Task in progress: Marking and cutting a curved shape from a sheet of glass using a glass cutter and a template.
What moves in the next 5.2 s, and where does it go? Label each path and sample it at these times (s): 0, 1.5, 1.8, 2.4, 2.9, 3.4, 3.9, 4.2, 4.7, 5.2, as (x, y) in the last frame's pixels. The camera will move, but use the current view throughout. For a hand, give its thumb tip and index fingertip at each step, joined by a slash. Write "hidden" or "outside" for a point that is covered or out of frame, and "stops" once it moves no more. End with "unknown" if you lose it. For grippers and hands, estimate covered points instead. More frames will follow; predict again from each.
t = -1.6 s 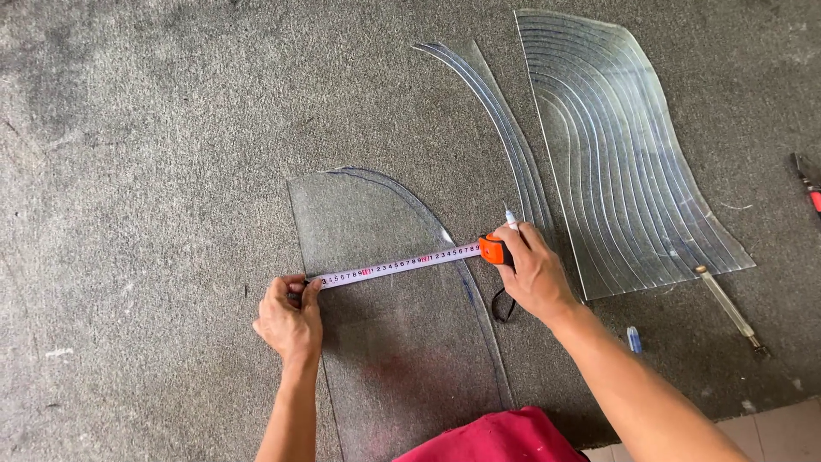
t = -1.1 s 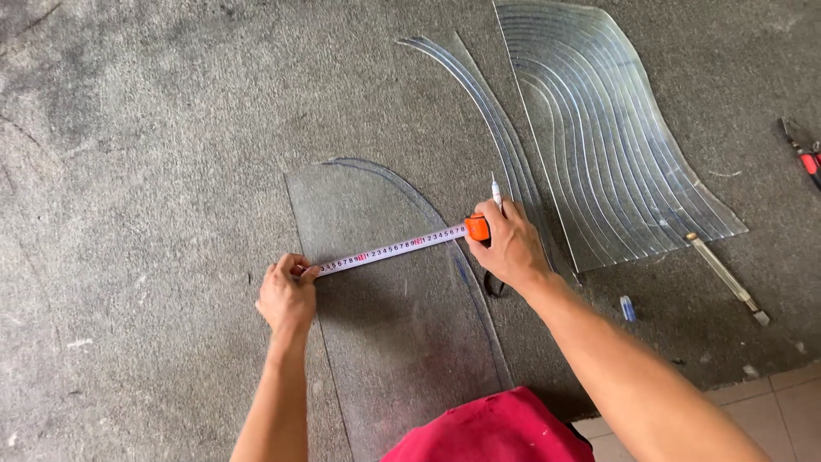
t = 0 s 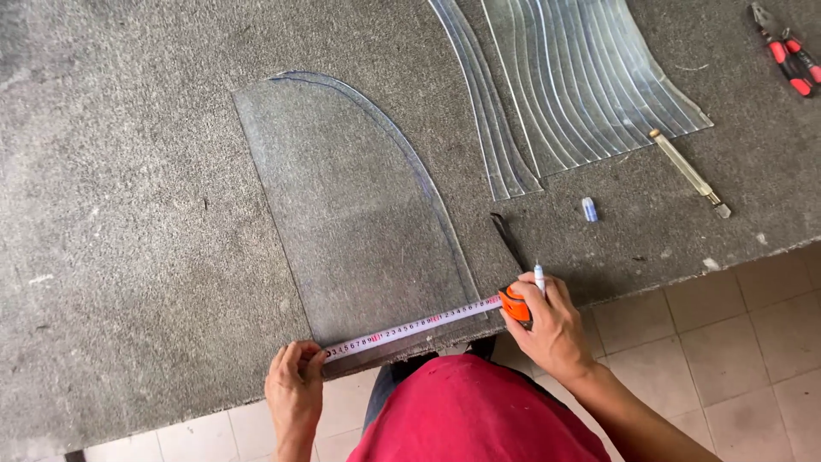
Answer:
orange and black tape measure: (516, 304) (339, 65) (334, 61) (287, 154) (603, 160) (750, 198) stops
white marker pen: (540, 280) (380, 37) (382, 37) (328, 132) (658, 151) (730, 229) (728, 228) (728, 238) (703, 273) (678, 247)
blue marker cap: (589, 209) (589, 209) (589, 209) (589, 209) (589, 209) (608, 206) (632, 202) (671, 224) (656, 232) (643, 238)
left hand: (322, 355)/(314, 353) (226, 142)/(219, 136) (218, 136)/(210, 130) (302, 177)/(297, 163) (467, 228)/(464, 216) (588, 210)/(590, 196) (617, 194)/(621, 193) (651, 213)/(648, 214) (675, 261)/(670, 267) (602, 247)/(577, 226)
right hand: (505, 312)/(516, 287) (353, 84)/(359, 54) (354, 85)/(361, 57) (300, 172)/(305, 136) (579, 167)/(620, 157) (696, 214)/(690, 202) (718, 222)/(711, 220) (717, 227)/(704, 236) (669, 268)/(670, 271) (696, 243)/(694, 251)

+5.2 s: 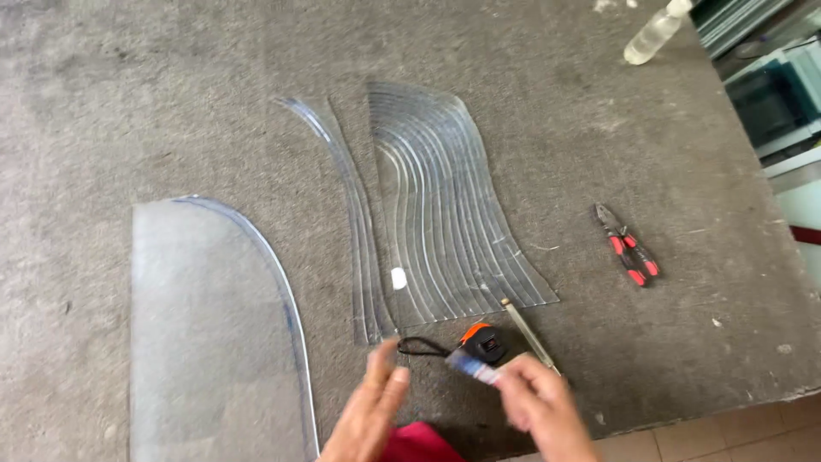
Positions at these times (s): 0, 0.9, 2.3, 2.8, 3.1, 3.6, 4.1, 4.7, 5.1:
white marker pen: (494, 377) (605, 310) hidden hidden hidden hidden hidden hidden hidden
blue marker cap: (464, 363) (599, 289) hidden hidden hidden hidden hidden hidden hidden
brass-tipped glass cutter: (531, 339) (581, 337) (147, 181) (140, 178) (143, 179) (143, 179) (151, 183) (159, 186) (164, 187)
glass sheet with curved edge: (218, 344) (240, 342) (171, 306) stops
left hand: (397, 371)/(394, 345) (236, 390)/(207, 383) (123, 321)/(73, 309) (123, 319)/(70, 311) (125, 320)/(71, 311) (126, 320)/(76, 313) (128, 321)/(76, 313) (132, 321)/(82, 313) (131, 319)/(84, 312)
right hand: (508, 375)/(508, 383) (609, 323)/(609, 327) (144, 197)/(153, 194) (141, 195)/(151, 189) (143, 196)/(152, 187) (143, 196)/(152, 190) (149, 199)/(157, 192) (156, 198)/(163, 192) (163, 199)/(171, 192)

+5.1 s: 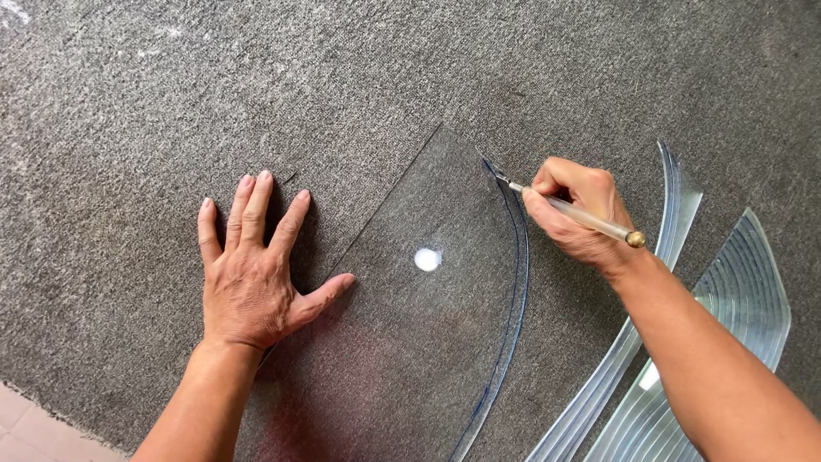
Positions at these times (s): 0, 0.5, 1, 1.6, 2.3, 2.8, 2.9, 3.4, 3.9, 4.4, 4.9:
brass-tipped glass cutter: (573, 212) (580, 230) (581, 244) (585, 262) (575, 290) (565, 317) (563, 321) (554, 353) (546, 384) (537, 415) (527, 443)
left hand: (355, 279)/(303, 193) (352, 275)/(303, 187) (349, 266)/(299, 179) (347, 254)/(299, 171) (345, 244)/(297, 161) (343, 239)/(298, 158) (343, 238)/(297, 156) (342, 235)/(299, 156) stops
right hand: (525, 192)/(546, 201) (534, 204)/(551, 215) (538, 214)/(549, 229) (540, 226)/(552, 243) (538, 252)/(546, 269) (530, 272)/(537, 291) (528, 277)/(537, 298) (522, 306)/(529, 330) (518, 333)/(524, 357) (510, 359)/(515, 382) (501, 383)/(504, 411)

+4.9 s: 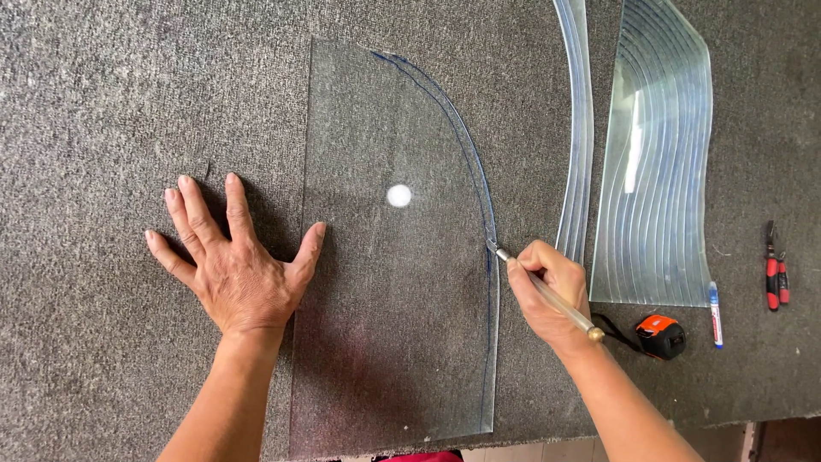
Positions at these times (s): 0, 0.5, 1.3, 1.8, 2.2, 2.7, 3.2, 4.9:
brass-tipped glass cutter: (549, 294) (546, 318) (551, 359) (548, 389) (547, 415) (543, 449) outside hidden
glass sheet with curved edge: (391, 246) (391, 246) (391, 246) (391, 246) (391, 246) (391, 246) (391, 246) (466, 289)
left hand: (321, 226)/(231, 177) (325, 225)/(233, 175) (328, 225)/(240, 176) (333, 223)/(242, 175) (334, 223)/(244, 175) (333, 224)/(245, 173) (335, 222)/(246, 173) (174, 346)/(196, 351)
right hand: (510, 262)/(522, 281) (510, 283)/(521, 303) (514, 319)/(529, 341) (513, 347)/(528, 368) (513, 368)/(529, 390) (512, 400)/(532, 424) (511, 438)/(526, 460) unknown

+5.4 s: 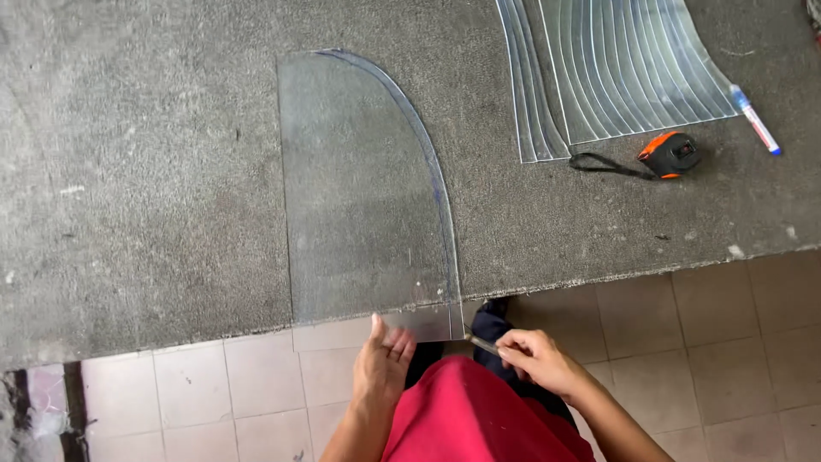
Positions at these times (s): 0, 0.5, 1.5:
brass-tipped glass cutter: (494, 349) (496, 344) (528, 320)
glass sheet with curved edge: (368, 205) (378, 206) (387, 224)
left hand: (374, 321)/(391, 327) (398, 315)/(414, 320) (429, 316)/(451, 321)
right hand: (503, 351)/(500, 355) (495, 343)/(489, 345) (501, 327)/(515, 355)

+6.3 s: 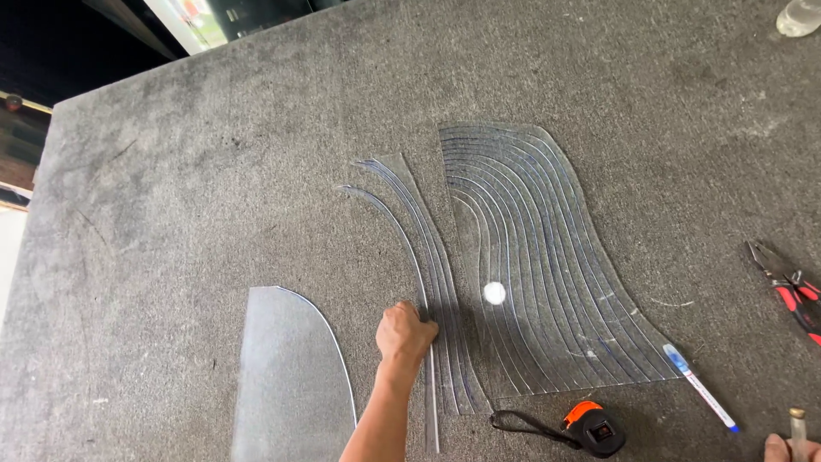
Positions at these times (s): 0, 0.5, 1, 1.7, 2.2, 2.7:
brass-tipped glass cutter: hidden hidden (818, 457) outside outside outside
narrow curved glass strip: (421, 293) (424, 274) (421, 268) (420, 261) (433, 255) (438, 260)
left hand: (424, 329)/(415, 326) (432, 305)/(417, 301) (432, 301)/(419, 296) (421, 290)/(419, 287) (450, 383)/(441, 310) (447, 407)/(446, 343)

